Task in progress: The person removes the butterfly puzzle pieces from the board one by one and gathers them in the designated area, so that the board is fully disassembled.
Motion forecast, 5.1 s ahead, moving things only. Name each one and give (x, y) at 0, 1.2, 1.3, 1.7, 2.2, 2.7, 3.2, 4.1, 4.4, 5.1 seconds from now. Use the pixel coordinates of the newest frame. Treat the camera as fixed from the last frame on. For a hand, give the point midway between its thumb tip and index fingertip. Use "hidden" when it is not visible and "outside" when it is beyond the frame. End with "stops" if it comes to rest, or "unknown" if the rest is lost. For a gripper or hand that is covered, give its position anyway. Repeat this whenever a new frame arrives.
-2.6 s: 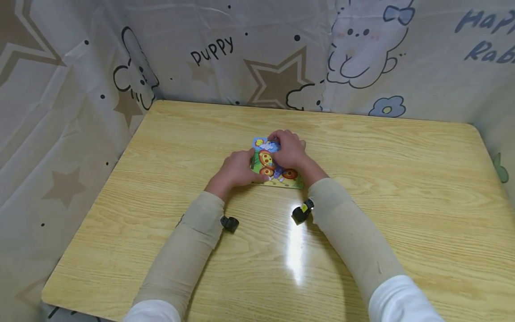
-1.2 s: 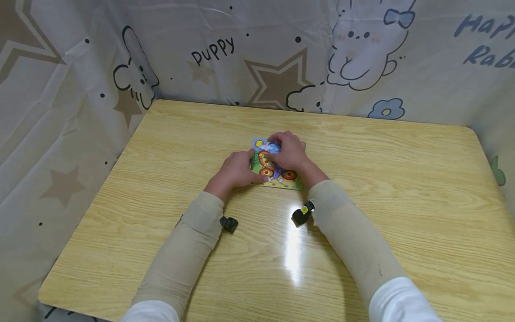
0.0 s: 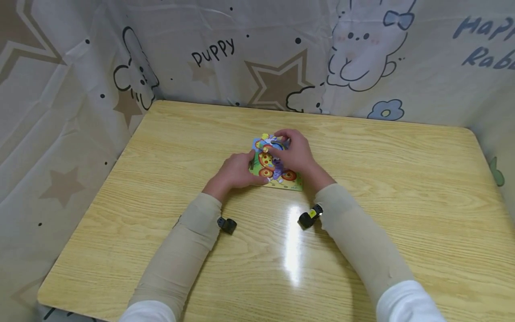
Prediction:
sun jigsaw piece: (270, 141) (307, 140) (309, 140) (318, 142) (322, 147) stops
right hand: (271, 142) (307, 143) (309, 143) (319, 144) (325, 148) (324, 150) (325, 149) (300, 149) (288, 151) (278, 150)

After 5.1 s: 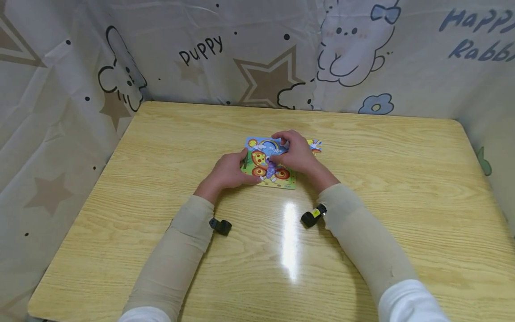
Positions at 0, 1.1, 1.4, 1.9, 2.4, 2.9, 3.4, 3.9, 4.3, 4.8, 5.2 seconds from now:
rainbow jigsaw piece: (270, 146) (272, 146) (272, 146) (271, 145) (270, 147) (269, 146) (269, 147) (276, 147) (290, 146) (302, 146) (313, 146)
right hand: (270, 148) (270, 149) (270, 149) (272, 149) (272, 150) (272, 151) (272, 151) (282, 149) (293, 149) (305, 149) (317, 149)

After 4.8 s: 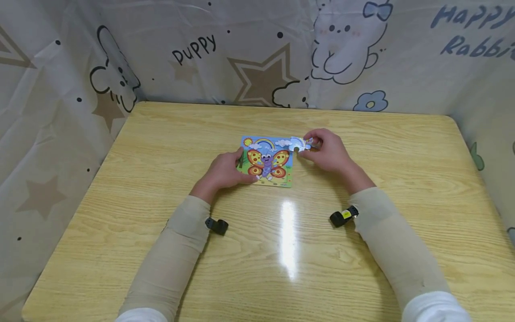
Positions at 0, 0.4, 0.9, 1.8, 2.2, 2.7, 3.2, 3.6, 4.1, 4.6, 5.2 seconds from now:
rainbow jigsaw piece: (297, 144) (309, 144) (320, 144) (329, 145) stops
right hand: (300, 147) (312, 147) (323, 147) (332, 146) (333, 146) (330, 144) (317, 144) (302, 146) (287, 147) (282, 149) (282, 150)

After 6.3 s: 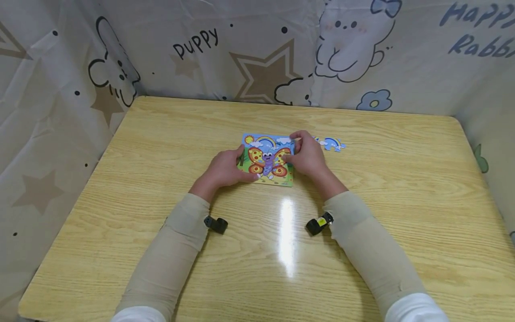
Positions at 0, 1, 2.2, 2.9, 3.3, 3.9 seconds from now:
cloud jigsaw piece: (285, 143) (286, 147) (290, 150) (307, 158) (319, 159) (340, 160)
right hand: (286, 148) (288, 152) (290, 155) (307, 161) (319, 163) (340, 163)

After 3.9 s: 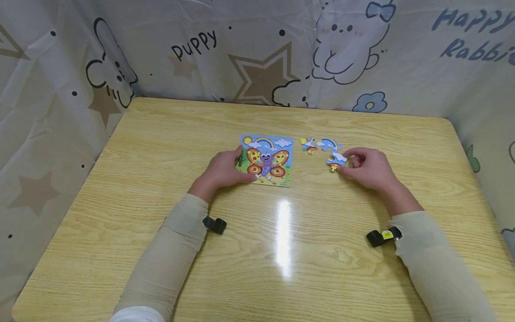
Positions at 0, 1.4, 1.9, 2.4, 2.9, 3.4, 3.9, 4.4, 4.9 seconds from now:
cloud jigsaw piece: (337, 160) (351, 148) stops
right hand: (337, 163) (351, 148) (349, 148) (324, 155) (312, 162) (310, 161) (295, 158) (282, 157) (271, 156)

